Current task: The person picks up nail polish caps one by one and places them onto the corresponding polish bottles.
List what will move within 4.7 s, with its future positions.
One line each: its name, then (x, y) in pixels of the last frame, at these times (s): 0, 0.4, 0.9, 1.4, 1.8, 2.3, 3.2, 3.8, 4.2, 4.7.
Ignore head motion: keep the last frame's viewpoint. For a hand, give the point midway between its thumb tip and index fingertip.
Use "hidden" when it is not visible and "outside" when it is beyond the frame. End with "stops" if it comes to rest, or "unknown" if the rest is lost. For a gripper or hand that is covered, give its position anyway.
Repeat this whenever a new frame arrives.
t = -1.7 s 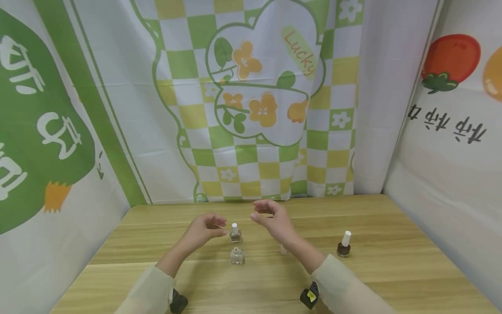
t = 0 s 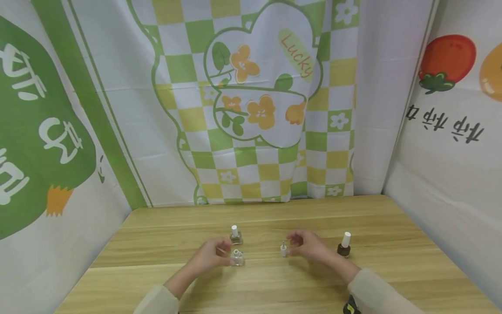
clear nail polish bottle: (237, 258) (237, 259) (237, 258) (237, 258) (237, 258) (237, 258) (238, 249) (244, 248) (249, 249) (256, 253)
white nail polish brush cap: (283, 250) (283, 250) (283, 251) (284, 251) (283, 251) (284, 250) (287, 237) (288, 237) (288, 237) (288, 242)
left hand: (227, 253) (230, 254) (231, 256) (231, 257) (230, 258) (231, 257) (232, 248) (238, 247) (243, 248) (250, 252)

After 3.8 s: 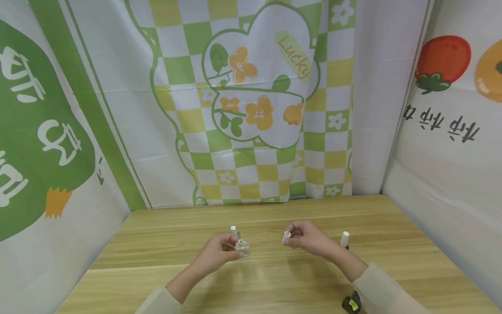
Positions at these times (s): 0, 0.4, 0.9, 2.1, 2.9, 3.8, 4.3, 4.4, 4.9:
clear nail polish bottle: (243, 249) (248, 249) (255, 253) (263, 257) (264, 259) stops
white nail polish brush cap: (286, 237) (287, 237) (286, 242) (286, 248) (285, 249) (279, 251) (276, 251) stops
left hand: (237, 247) (242, 248) (249, 252) (258, 257) (258, 258) stops
right hand: (276, 236) (277, 238) (276, 242) (274, 249) (273, 252) (268, 253) (265, 252) stops

